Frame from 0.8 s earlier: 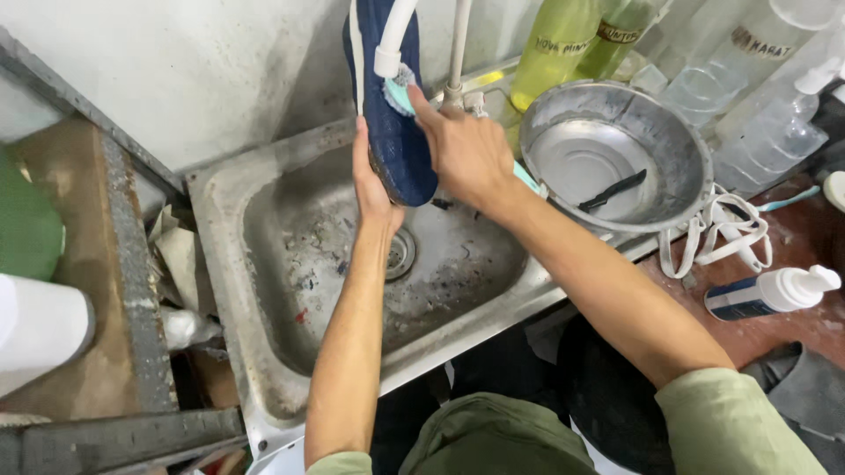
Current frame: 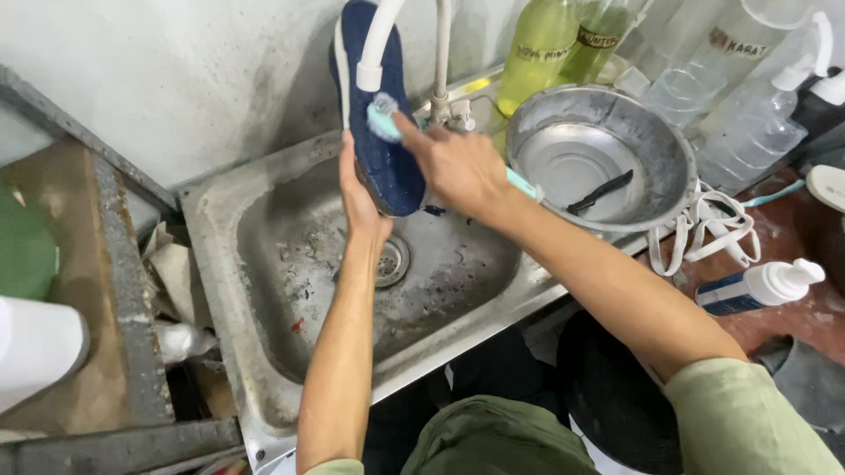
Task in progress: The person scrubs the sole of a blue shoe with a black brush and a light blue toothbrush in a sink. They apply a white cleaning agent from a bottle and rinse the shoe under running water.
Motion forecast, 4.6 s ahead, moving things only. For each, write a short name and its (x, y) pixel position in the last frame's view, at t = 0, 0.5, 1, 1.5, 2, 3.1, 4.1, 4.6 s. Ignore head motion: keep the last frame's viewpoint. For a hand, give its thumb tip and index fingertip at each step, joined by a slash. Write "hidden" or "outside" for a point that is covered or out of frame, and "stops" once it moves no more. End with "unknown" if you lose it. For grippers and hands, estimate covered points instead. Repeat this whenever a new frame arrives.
navy blue shoe: (378, 108) (354, 108) (354, 102) (367, 106) (368, 99) (353, 102) (355, 103) (363, 106)
light blue scrub brush: (453, 156) (434, 174) (438, 182) (462, 173) (459, 195) (439, 227) (442, 168) (429, 196)
left hand: (351, 137)/(381, 128) (330, 140)/(361, 129) (332, 134)/(362, 124) (335, 134)/(368, 125) (338, 131)/(374, 127) (325, 137)/(355, 127) (329, 134)/(357, 125) (324, 127)/(360, 120)
right hand: (412, 153)/(392, 130) (402, 167)/(381, 153) (407, 181)/(384, 161) (422, 181)/(401, 149) (429, 204)/(408, 170) (417, 218)/(399, 186) (398, 170)/(383, 145) (393, 193)/(374, 174)

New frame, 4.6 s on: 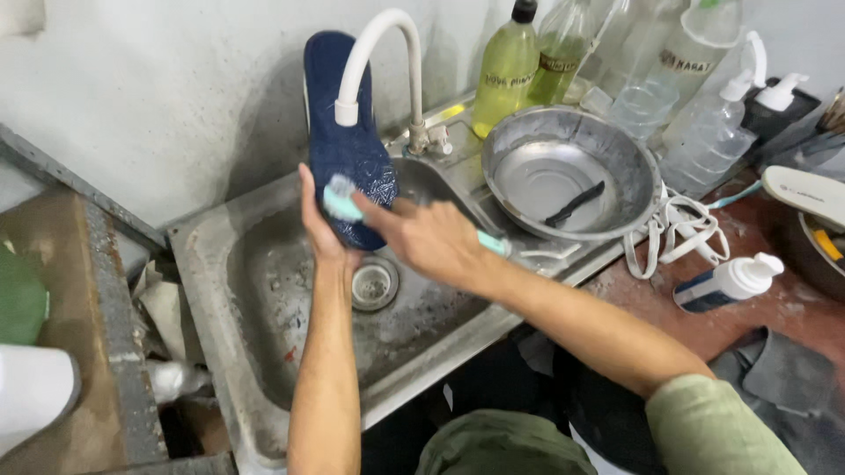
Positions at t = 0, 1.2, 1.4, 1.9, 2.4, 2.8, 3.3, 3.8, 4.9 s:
navy blue shoe: (349, 141) (371, 149) (365, 146) (375, 164) (354, 154) (364, 160) (346, 138) (357, 146) (360, 152)
light blue scrub brush: (415, 222) (441, 158) (443, 186) (441, 154) (427, 180) (437, 161) (434, 133) (417, 177) (417, 175)
left hand: (311, 162)/(346, 154) (342, 169)/(374, 165) (334, 170)/(370, 165) (338, 172)/(373, 165) (329, 174)/(362, 166) (327, 171)/(363, 164) (311, 171)/(335, 152) (320, 177)/(330, 156) (346, 184)/(327, 162)
right hand: (379, 220)/(361, 203) (403, 166)/(375, 144) (405, 191)/(377, 172) (394, 169)/(370, 148) (392, 194)/(367, 171) (385, 175)/(366, 152) (388, 110)/(392, 91) (382, 143)/(388, 150) (387, 160)/(389, 154)

